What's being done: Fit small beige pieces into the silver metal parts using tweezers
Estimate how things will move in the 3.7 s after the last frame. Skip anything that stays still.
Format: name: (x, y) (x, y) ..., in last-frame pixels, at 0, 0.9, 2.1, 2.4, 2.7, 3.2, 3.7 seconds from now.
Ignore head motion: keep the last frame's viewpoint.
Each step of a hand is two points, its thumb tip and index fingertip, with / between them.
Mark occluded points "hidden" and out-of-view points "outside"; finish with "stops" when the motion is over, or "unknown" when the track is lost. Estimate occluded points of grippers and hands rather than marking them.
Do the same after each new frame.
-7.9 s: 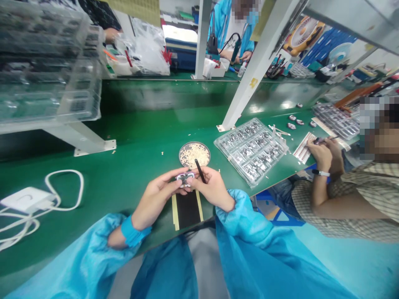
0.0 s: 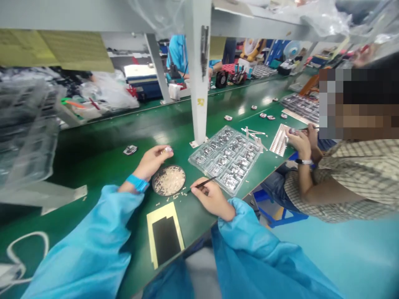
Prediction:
black tweezers: (203, 184) (180, 200) (179, 204) (179, 204) (179, 206) (165, 209) (167, 204)
small silver housing: (168, 150) (162, 215) (163, 215) (163, 214) (162, 217) (158, 216) (158, 218)
left hand: (173, 151)/(172, 150) (155, 216)/(160, 207) (155, 216)/(162, 204) (155, 217)/(161, 204) (156, 217)/(162, 205) (151, 218)/(156, 205) (151, 220)/(156, 207)
right hand: (193, 189)/(191, 187) (169, 211)/(170, 208) (167, 212)/(165, 210) (167, 215)/(165, 210) (168, 216)/(168, 215) (149, 219)/(146, 215) (150, 215)/(149, 212)

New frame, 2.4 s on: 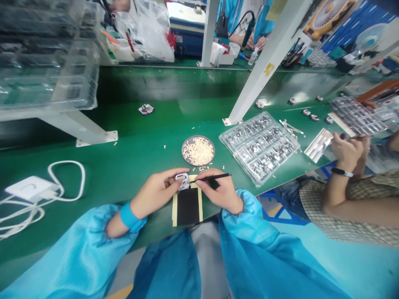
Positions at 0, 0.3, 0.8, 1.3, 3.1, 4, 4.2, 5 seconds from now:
black tweezers: (212, 177) (212, 178) (202, 177) (204, 173) (290, 165) (213, 177) (203, 170) (202, 168)
small circuit board: hidden hidden hidden hidden (271, 168) (198, 180) (187, 174) (187, 174)
left hand: (183, 181)/(187, 171) (184, 181)/(188, 172) (185, 181)/(187, 170) (185, 183)/(187, 172) (182, 177)/(183, 167) (177, 171)/(185, 170) (179, 178)/(184, 166) (185, 182)/(184, 166)
right hand: (198, 183)/(197, 178) (200, 184)/(199, 183) (186, 181)/(184, 177) (186, 179)/(185, 175) (281, 161)/(270, 167) (202, 186)/(200, 180) (189, 180)/(192, 180) (190, 177)/(194, 182)

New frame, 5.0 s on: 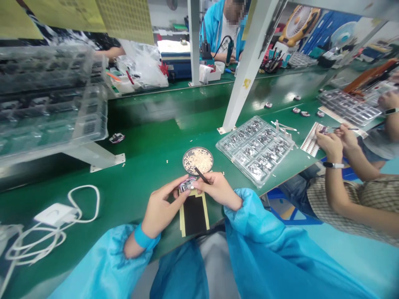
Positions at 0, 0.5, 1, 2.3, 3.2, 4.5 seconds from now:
black tweezers: (202, 176) (203, 175) (202, 176) (198, 185) (215, 178) (212, 188)
small silver housing: (188, 185) (186, 186) (188, 185) (183, 189) (161, 137) (161, 137)
left hand: (188, 191)/(186, 177) (189, 190)/(187, 178) (190, 191)/(191, 181) (188, 191)/(191, 186) (161, 141)/(147, 132) (163, 169)/(162, 159)
right hand: (192, 186)/(197, 190) (189, 186)/(191, 180) (184, 190)/(193, 187) (192, 191)/(189, 188) (210, 183)/(210, 179) (207, 191)/(204, 190)

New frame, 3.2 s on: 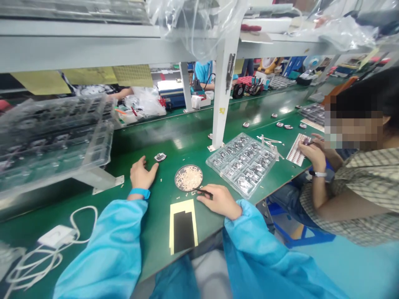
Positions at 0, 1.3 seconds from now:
black tweezers: (204, 193) (201, 203)
left hand: (157, 162)/(146, 155) (158, 188)/(157, 178)
right hand: (199, 198)/(199, 194) (196, 206)/(195, 206)

